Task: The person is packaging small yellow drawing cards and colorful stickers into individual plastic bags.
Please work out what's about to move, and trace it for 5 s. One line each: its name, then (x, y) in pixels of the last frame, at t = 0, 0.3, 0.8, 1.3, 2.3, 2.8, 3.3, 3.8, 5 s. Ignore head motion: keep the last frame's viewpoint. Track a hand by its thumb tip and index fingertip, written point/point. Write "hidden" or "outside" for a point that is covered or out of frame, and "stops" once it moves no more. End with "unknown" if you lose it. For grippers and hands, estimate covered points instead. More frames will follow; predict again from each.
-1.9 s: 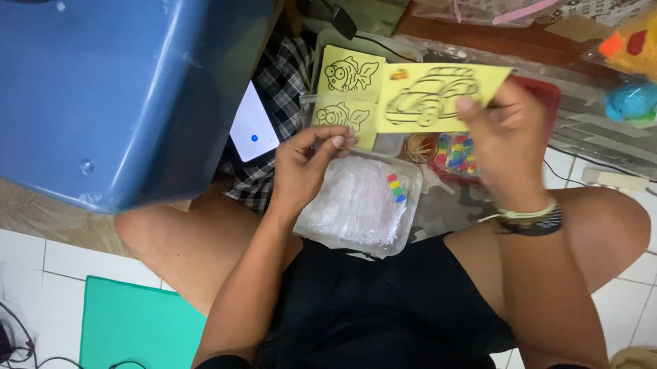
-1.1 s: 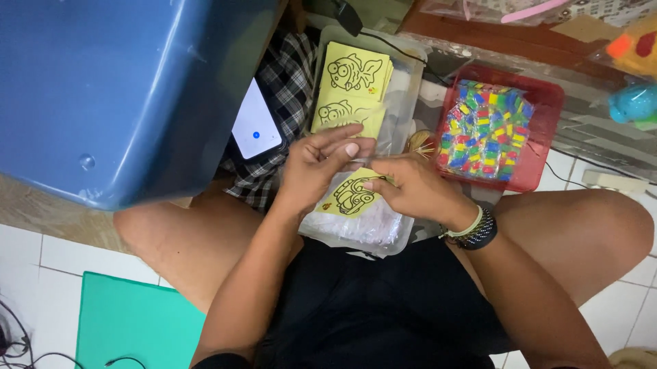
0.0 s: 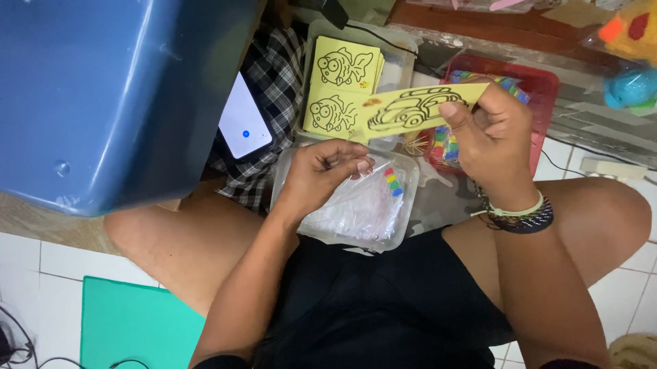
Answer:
yellow car drawing card: (419, 110) (398, 138) (386, 149) (364, 169) (343, 144) (331, 141) (341, 147) (373, 160) (371, 170)
small clear plastic bag: (354, 164) (358, 167) (373, 161) (364, 165) (345, 128) (332, 123) (341, 131) (382, 148) (376, 157)
multicolored sticker strip: (392, 181) (392, 181) (392, 181) (392, 181) (392, 181) (404, 167) (416, 152) (429, 129) (387, 151)
left hand: (365, 166)/(366, 150) (366, 167)/(366, 158) (366, 168)/(367, 155) (362, 163)/(366, 157) (339, 146)/(337, 133) (331, 140)/(325, 138) (338, 145)/(334, 138) (364, 165)/(365, 147) (370, 166)/(371, 155)
right hand: (444, 104)/(442, 103) (427, 120)/(428, 131) (412, 133)/(409, 144) (381, 156)/(373, 149) (415, 119)/(422, 103) (384, 177)/(375, 172) (403, 153)/(403, 148) (432, 133)/(428, 124) (400, 145)/(402, 139)

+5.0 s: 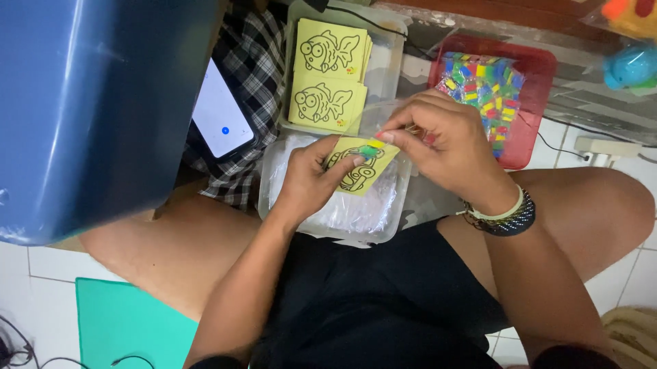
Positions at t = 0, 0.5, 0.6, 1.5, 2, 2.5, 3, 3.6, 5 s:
yellow car drawing card: (359, 165) (347, 154) (348, 156) (366, 148) (368, 155) (356, 148) (356, 144) (350, 142) (641, 126)
small clear plastic bag: (364, 152) (350, 139) (348, 146) (363, 135) (368, 142) (356, 132) (355, 131) (350, 139) (641, 126)
multicolored sticker strip: (374, 147) (355, 147) (356, 151) (356, 161) (349, 171) (343, 168) (340, 161) (337, 159) outside
left hand: (357, 162)/(359, 149) (345, 150)/(347, 136) (353, 154)/(352, 137) (351, 149)/(339, 110) (350, 146)/(352, 129) (335, 138)/(331, 107) (337, 138)/(335, 114) (324, 130)/(326, 131) (346, 177)/(347, 163)
right hand: (387, 139)/(388, 134) (386, 139)/(390, 113) (374, 146)/(380, 149) (390, 110)/(394, 114) (402, 105)/(398, 94) (385, 125)/(375, 103) (387, 127)/(381, 110) (375, 128)/(387, 120) (636, 124)/outside

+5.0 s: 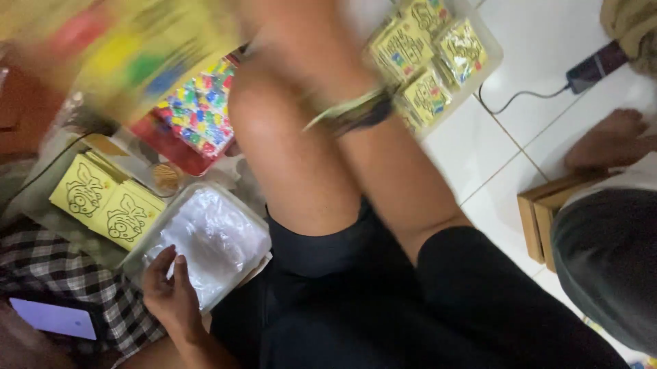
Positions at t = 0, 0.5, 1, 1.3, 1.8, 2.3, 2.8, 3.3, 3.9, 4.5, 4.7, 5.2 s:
yellow car drawing card: (139, 46) (394, 124) hidden hidden hidden hidden hidden hidden hidden hidden hidden hidden
small clear plastic bag: (139, 46) (394, 124) hidden hidden hidden hidden hidden hidden hidden hidden hidden hidden
small clear plastic bag: hidden hidden hidden (156, 278) (126, 300) (112, 315) (93, 304) (126, 314) (134, 310) (145, 294) (132, 295) (124, 307)
left hand: (181, 261)/(172, 251) (206, 254)/(180, 242) (177, 257)/(173, 255) (155, 276)/(151, 272) (129, 324)/(114, 328) (113, 324)/(91, 327) (100, 345)/(90, 347) (123, 332)/(66, 330) (140, 303)/(129, 295) (154, 301)/(143, 290) (138, 310)/(126, 300) (132, 316)/(121, 308)
right hand: (144, 42)/(141, 24) (402, 112)/(400, 108) (381, 98)/(380, 90) outside (107, 284)/(149, 277) (106, 304)/(114, 297) (92, 265)/(98, 261) (124, 301)/(121, 297) (120, 326)/(83, 322) (132, 287)/(123, 291) (85, 270)/(71, 275) (70, 226)/(30, 219)

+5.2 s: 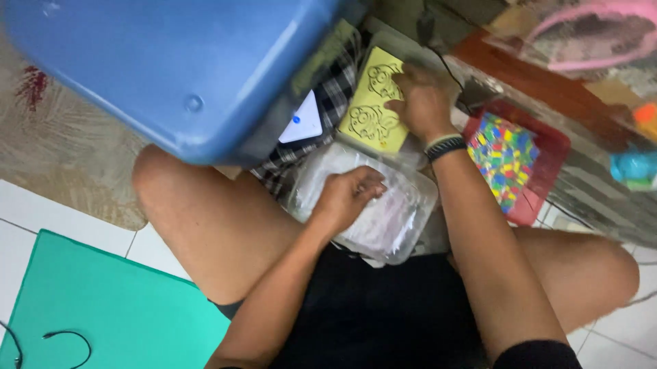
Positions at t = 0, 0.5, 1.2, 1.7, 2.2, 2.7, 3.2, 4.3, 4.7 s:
yellow fish drawing card: (385, 80) (381, 77) (410, 99) (497, 145) (511, 148) (470, 143) (446, 162) (403, 185) (415, 176)
small clear plastic bag: (388, 187) (396, 167) (393, 166) (397, 162) (439, 185) (421, 183) (413, 191) (409, 181) (419, 173)
left hand: (379, 193)/(380, 181) (382, 183)/(382, 177) (379, 182)/(381, 174) (388, 177)/(387, 169) (426, 197)/(428, 190) (412, 195)/(415, 186) (411, 195)/(415, 191) (406, 185)/(399, 185) (406, 180)/(410, 171)
right hand: (389, 106)/(395, 79) (396, 103)/(392, 70) (457, 96)/(444, 93) (527, 147)/(546, 109) (566, 149)/(585, 157) (514, 145)/(531, 149) (487, 156)/(496, 150) (434, 185)/(434, 171) (436, 185)/(435, 171)

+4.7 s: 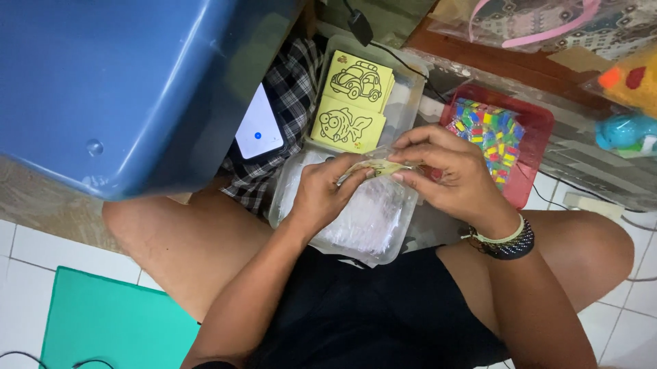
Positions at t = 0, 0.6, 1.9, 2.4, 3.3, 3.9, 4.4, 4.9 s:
yellow fish drawing card: (378, 166) (374, 170) (349, 163) (344, 156) (382, 168) (376, 169) (378, 164) (385, 160)
small clear plastic bag: (378, 163) (374, 166) (350, 147) (342, 139) (386, 159) (380, 159) (382, 154) (387, 153)
multicolored sticker strip: hidden hidden hidden hidden (428, 138) (406, 151) (398, 157) (398, 159)
left hand: (369, 171)/(370, 162) (369, 168)/(371, 159) (355, 159)/(347, 154) (343, 149)/(341, 149) (374, 172)/(374, 162) (373, 173)/(378, 158) (375, 171)/(379, 158) (372, 169)/(377, 151)
right hand: (394, 174)/(391, 160) (385, 174)/(378, 162) (469, 148)/(480, 140) (459, 149)/(470, 140) (434, 145)/(432, 131) (401, 163)/(398, 142) (408, 150)/(407, 141) (412, 143)/(406, 146)

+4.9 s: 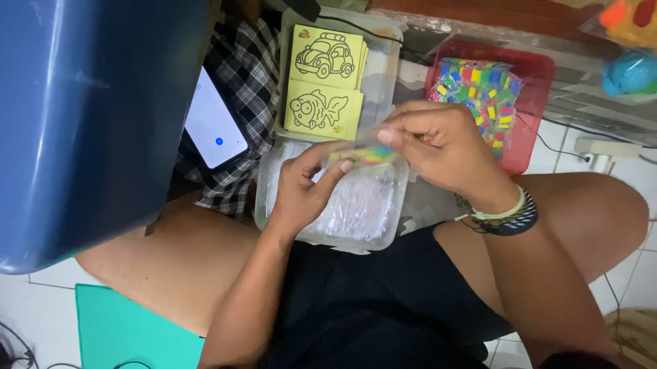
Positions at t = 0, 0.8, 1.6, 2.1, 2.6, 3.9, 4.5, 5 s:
yellow fish drawing card: (359, 157) (352, 162) (356, 162) (349, 167) (352, 155) (326, 164) (336, 160) (339, 153)
small clear plastic bag: (360, 150) (355, 151) (359, 148) (353, 153) (354, 149) (326, 143) (335, 140) (335, 138)
multicolored sticker strip: (374, 155) (360, 151) (366, 148) (354, 157) hidden (335, 185) (344, 182) (348, 172)
left hand: (348, 167)/(351, 146) (339, 158)/(338, 146) (343, 161)/(344, 148) (343, 158)/(347, 147) (351, 161)/(351, 146) (303, 140)/(284, 123) (319, 147)/(300, 103) (321, 147)/(305, 111)
right hand: (383, 137)/(379, 140) (382, 158)/(377, 146) (389, 143)/(389, 136) (369, 155)/(371, 154) (376, 155)/(373, 160) (389, 157)/(392, 142) (400, 148)/(404, 149) (398, 135)/(408, 139)

